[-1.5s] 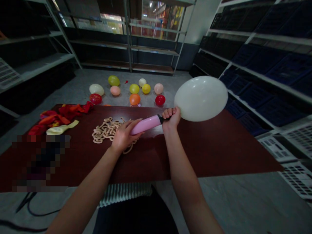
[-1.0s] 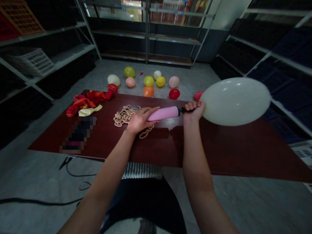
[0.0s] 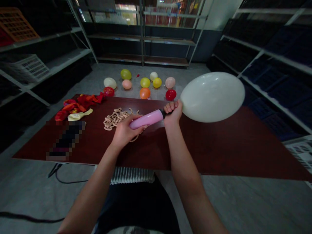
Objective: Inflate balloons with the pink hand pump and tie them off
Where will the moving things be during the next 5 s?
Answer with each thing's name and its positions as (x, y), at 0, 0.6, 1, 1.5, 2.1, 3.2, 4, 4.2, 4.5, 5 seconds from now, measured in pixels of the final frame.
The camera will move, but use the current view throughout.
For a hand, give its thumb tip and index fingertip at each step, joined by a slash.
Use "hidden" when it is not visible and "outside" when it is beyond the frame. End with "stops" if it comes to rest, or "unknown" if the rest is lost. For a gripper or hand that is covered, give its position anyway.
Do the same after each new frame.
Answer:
white balloon: (212, 97) (207, 97) (203, 95) (194, 93) (196, 94) (201, 96) (202, 96) (205, 98) (217, 96) (200, 96)
pink hand pump: (148, 120) (135, 129) (121, 132) (141, 124) (134, 131) (141, 122) (116, 133) (108, 134) (127, 124) (141, 122)
left hand: (144, 127)/(141, 117) (131, 137)/(127, 125) (118, 142)/(113, 128) (139, 129)/(134, 122) (131, 140)/(126, 128) (128, 117)/(132, 120) (109, 144)/(107, 130) (100, 136)/(99, 128) (114, 117)/(117, 120) (130, 121)/(132, 120)
right hand: (177, 100)/(176, 107) (176, 101)/(177, 107) (175, 102)/(176, 108) (167, 102)/(168, 109) (168, 102)/(170, 108) (170, 101)/(171, 109) (171, 102)/(173, 108) (175, 100)/(175, 108) (180, 98)/(178, 108) (173, 99)/(172, 108)

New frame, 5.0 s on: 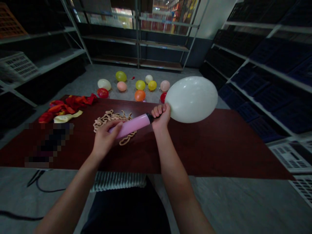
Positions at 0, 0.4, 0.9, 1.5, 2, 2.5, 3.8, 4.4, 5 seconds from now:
white balloon: (191, 99) (198, 99) (198, 101) (194, 99) (198, 102) (200, 103) (202, 104) (202, 101) (135, 79)
pink hand pump: (133, 125) (115, 138) (99, 137) (136, 124) (110, 137) (94, 125) (91, 135) (134, 123) (139, 156)
left hand: (122, 124)/(123, 123) (108, 145)/(108, 134) (85, 132)/(91, 132) (124, 121)/(127, 122) (98, 135)/(103, 131) (72, 114)/(83, 116) (85, 132)/(86, 127) (122, 122)/(123, 121) (140, 111)/(143, 120)
right hand: (165, 102)/(165, 111) (165, 101)/(165, 110) (168, 101)/(167, 111) (167, 103)/(166, 112) (168, 104)/(168, 112) (169, 105)/(169, 112) (167, 105)/(167, 112) (168, 102)/(167, 111) (133, 111)/(142, 118)

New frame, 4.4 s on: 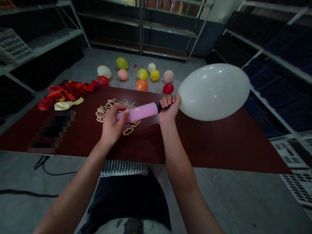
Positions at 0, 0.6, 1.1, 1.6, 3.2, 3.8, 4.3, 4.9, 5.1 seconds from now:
white balloon: (214, 92) (141, 64) (142, 73) (126, 66) (134, 66) (142, 76) (146, 78) (142, 73) (139, 73)
pink hand pump: (140, 112) (146, 148) (150, 150) (146, 146) (137, 137) stops
left hand: (127, 111)/(127, 110) (145, 100)/(148, 110) (140, 102)/(146, 108) (137, 98)/(138, 103) (141, 104)/(138, 110) (138, 108)/(138, 112) (132, 110)/(132, 111) (131, 101)/(133, 101) (130, 100)/(136, 99)
right hand: (176, 92)/(173, 102) (138, 101)/(147, 109) (130, 107)/(139, 114) (129, 110)/(130, 113) (144, 110)/(136, 103) (142, 108)/(135, 102) (138, 109)/(133, 106) (135, 99)/(133, 97) (135, 97)/(134, 95)

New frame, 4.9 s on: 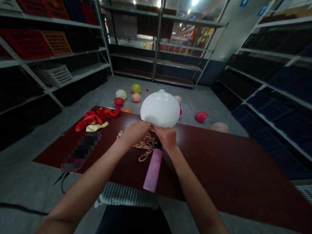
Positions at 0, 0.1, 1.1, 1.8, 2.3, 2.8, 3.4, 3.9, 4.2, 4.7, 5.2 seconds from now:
white balloon: (160, 109) (158, 109) (167, 101) (167, 100) (166, 101) (164, 104) (163, 103) (161, 104) (162, 104) (157, 100) (158, 104)
beige elastic tie: hidden hidden (148, 112) (148, 120) (153, 112) (155, 108) (155, 95) (154, 93) (155, 97) hidden hidden
left hand: (149, 130)/(152, 131) (149, 130)/(154, 129) (148, 112)/(149, 111) (146, 117)/(149, 116) (152, 99)/(155, 99) (158, 97)/(160, 93) (157, 94)/(157, 95) (157, 94)/(154, 94) (163, 105)/(163, 93) (164, 103)/(168, 102) (163, 102)/(164, 101)
right hand: (153, 129)/(150, 126) (153, 128)/(151, 125) (170, 104)/(166, 104) (171, 103)/(169, 102) (170, 103)/(168, 101) (168, 104)/(166, 102) (167, 104)/(164, 102) (161, 107)/(157, 104) (163, 105)/(160, 103) (162, 105)/(160, 103) (165, 103)/(163, 99)

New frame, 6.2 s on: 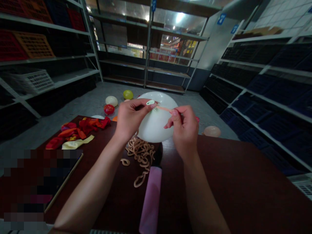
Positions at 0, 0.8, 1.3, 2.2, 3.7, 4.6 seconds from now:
white balloon: (156, 116) (168, 107) (170, 113) (153, 86) (166, 119) (170, 104)
beige elastic tie: (164, 109) (158, 111) (162, 114) (177, 122) (161, 111) (168, 112)
left hand: (158, 104)/(155, 102) (156, 102)/(155, 103) (153, 104)/(153, 102) (174, 127)/(184, 127) (157, 106)/(155, 111) (170, 118)/(169, 115)
right hand: (174, 111)/(172, 115) (143, 129)/(145, 128) (170, 115)/(163, 114) (179, 113)/(179, 117) (166, 115)/(164, 120) (162, 122)/(159, 121)

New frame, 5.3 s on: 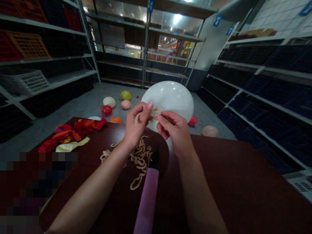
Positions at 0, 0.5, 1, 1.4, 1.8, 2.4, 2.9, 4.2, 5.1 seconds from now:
white balloon: (168, 105) (170, 105) (164, 104) (163, 104) (167, 101) (169, 100) (166, 93) (172, 95) (146, 79)
beige elastic tie: (152, 115) (164, 112) (162, 114) (159, 114) (159, 115) (163, 115) (158, 105) (147, 114) (124, 100)
left hand: (153, 103)/(149, 116) (163, 116)/(169, 109) (158, 114)/(159, 115) (157, 112)/(158, 114) (157, 113)/(158, 116) (161, 113)/(158, 108) (161, 111)/(163, 111) (138, 97)/(143, 106) (105, 86)/(115, 97)
right hand: (156, 114)/(156, 119) (165, 111)/(162, 115) (164, 112)/(162, 113) (163, 114)/(159, 115) (164, 117)/(158, 118) (164, 112)/(160, 113) (162, 111)/(159, 113) (152, 121)/(151, 126) (165, 122)/(163, 128)

